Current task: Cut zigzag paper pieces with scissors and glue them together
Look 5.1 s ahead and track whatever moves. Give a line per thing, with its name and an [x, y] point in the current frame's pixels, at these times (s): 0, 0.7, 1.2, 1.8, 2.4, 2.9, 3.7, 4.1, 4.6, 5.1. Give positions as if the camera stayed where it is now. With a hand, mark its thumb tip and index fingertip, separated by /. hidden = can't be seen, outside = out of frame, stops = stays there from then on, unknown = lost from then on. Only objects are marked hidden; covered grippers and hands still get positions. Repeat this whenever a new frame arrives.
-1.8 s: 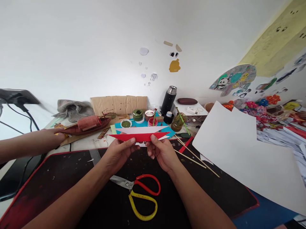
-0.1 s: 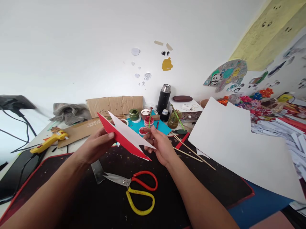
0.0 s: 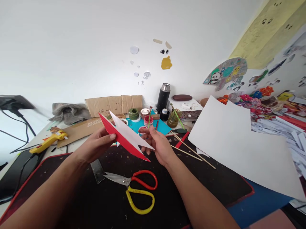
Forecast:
red and white zigzag paper piece: [128, 137] [129, 136] [126, 135] [128, 139] [128, 141] [128, 141] [129, 143] [129, 143] stops
left hand: [118, 132]/[123, 127] [123, 132]/[128, 125] [129, 135]/[128, 131] [135, 141]/[131, 132] [137, 142]/[133, 134] [135, 143]/[133, 135] [135, 143]/[135, 133] [135, 144]/[135, 133] [135, 140]/[133, 132] [136, 139]/[133, 131]
right hand: [148, 125]/[139, 131] [138, 138]/[138, 143] [134, 138]/[137, 144] [140, 132]/[138, 143] [136, 137]/[133, 144] [135, 138]/[134, 147] stops

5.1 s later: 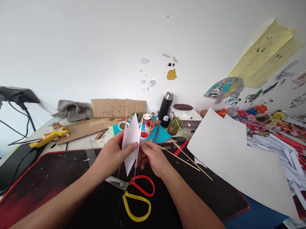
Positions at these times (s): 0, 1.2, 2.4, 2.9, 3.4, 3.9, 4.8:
right hand: [139, 141]/[135, 150] [139, 141]/[133, 150] [139, 141]/[135, 152] [139, 140]/[134, 151] [146, 135]/[138, 141] [138, 141]/[136, 145] [138, 140]/[136, 144]

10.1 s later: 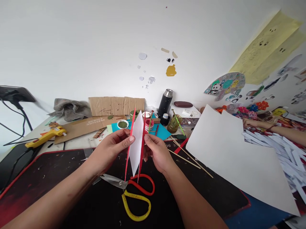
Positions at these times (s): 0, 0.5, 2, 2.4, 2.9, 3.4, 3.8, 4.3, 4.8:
red and white zigzag paper piece: [137, 144] [137, 145] [135, 141] [135, 142] [138, 140] [135, 144] [131, 140] stops
left hand: [139, 138]/[136, 139] [140, 140]/[135, 139] [138, 137]/[133, 135] [139, 137]/[134, 136] [134, 132]/[135, 134] [135, 136]/[138, 131] [132, 133]/[132, 127] [133, 135]/[131, 127] [133, 132]/[132, 127]
right hand: [144, 135]/[140, 144] [144, 135]/[140, 143] [148, 131]/[140, 141] [141, 136]/[139, 139] [144, 133]/[140, 141] [140, 138]/[137, 148] [143, 135]/[134, 143] [128, 148]/[128, 143] [129, 149]/[129, 144]

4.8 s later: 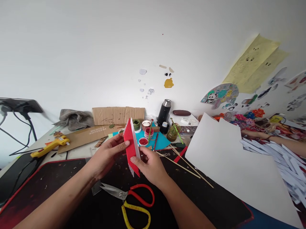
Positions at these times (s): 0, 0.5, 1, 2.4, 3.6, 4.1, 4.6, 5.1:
red and white zigzag paper piece: [133, 148] [133, 146] [133, 148] [134, 164] [135, 165] [134, 166] [134, 164] [133, 163]
left hand: [134, 140]/[134, 135] [135, 141]/[134, 134] [135, 143]/[134, 135] [137, 149]/[134, 142] [137, 148]/[135, 142] [139, 147]/[134, 143] [140, 147]/[135, 146] [137, 145]/[132, 144]
right hand: [130, 156]/[130, 152] [132, 154]/[132, 150] [135, 150]/[135, 151] [137, 148]/[137, 150] [137, 150]/[137, 151] [137, 149]/[138, 151] [139, 149]/[139, 152] [139, 148]/[139, 147]

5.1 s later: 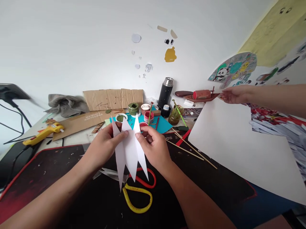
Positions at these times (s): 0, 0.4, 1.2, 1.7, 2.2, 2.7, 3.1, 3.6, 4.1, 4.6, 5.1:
red and white zigzag paper piece: [131, 149] [129, 149] [128, 150] [127, 153] [127, 154] [113, 135] [116, 131] [124, 132] [120, 138] stops
left hand: [133, 130]/[128, 130] [133, 129]/[128, 130] [133, 133]/[131, 131] [133, 133]/[130, 132] [134, 133]/[131, 133] [115, 118]/[109, 118] [113, 117]/[107, 117] [117, 118]/[112, 115] [107, 119]/[105, 120] [111, 123]/[111, 125] [110, 123]/[111, 126]
right hand: [136, 133]/[137, 132] [135, 134]/[135, 132] [135, 134]/[135, 132] [134, 136]/[134, 134] [132, 136]/[133, 135] [129, 139]/[129, 134] [130, 137]/[131, 133] [134, 133]/[134, 136] [131, 138]/[131, 140] stops

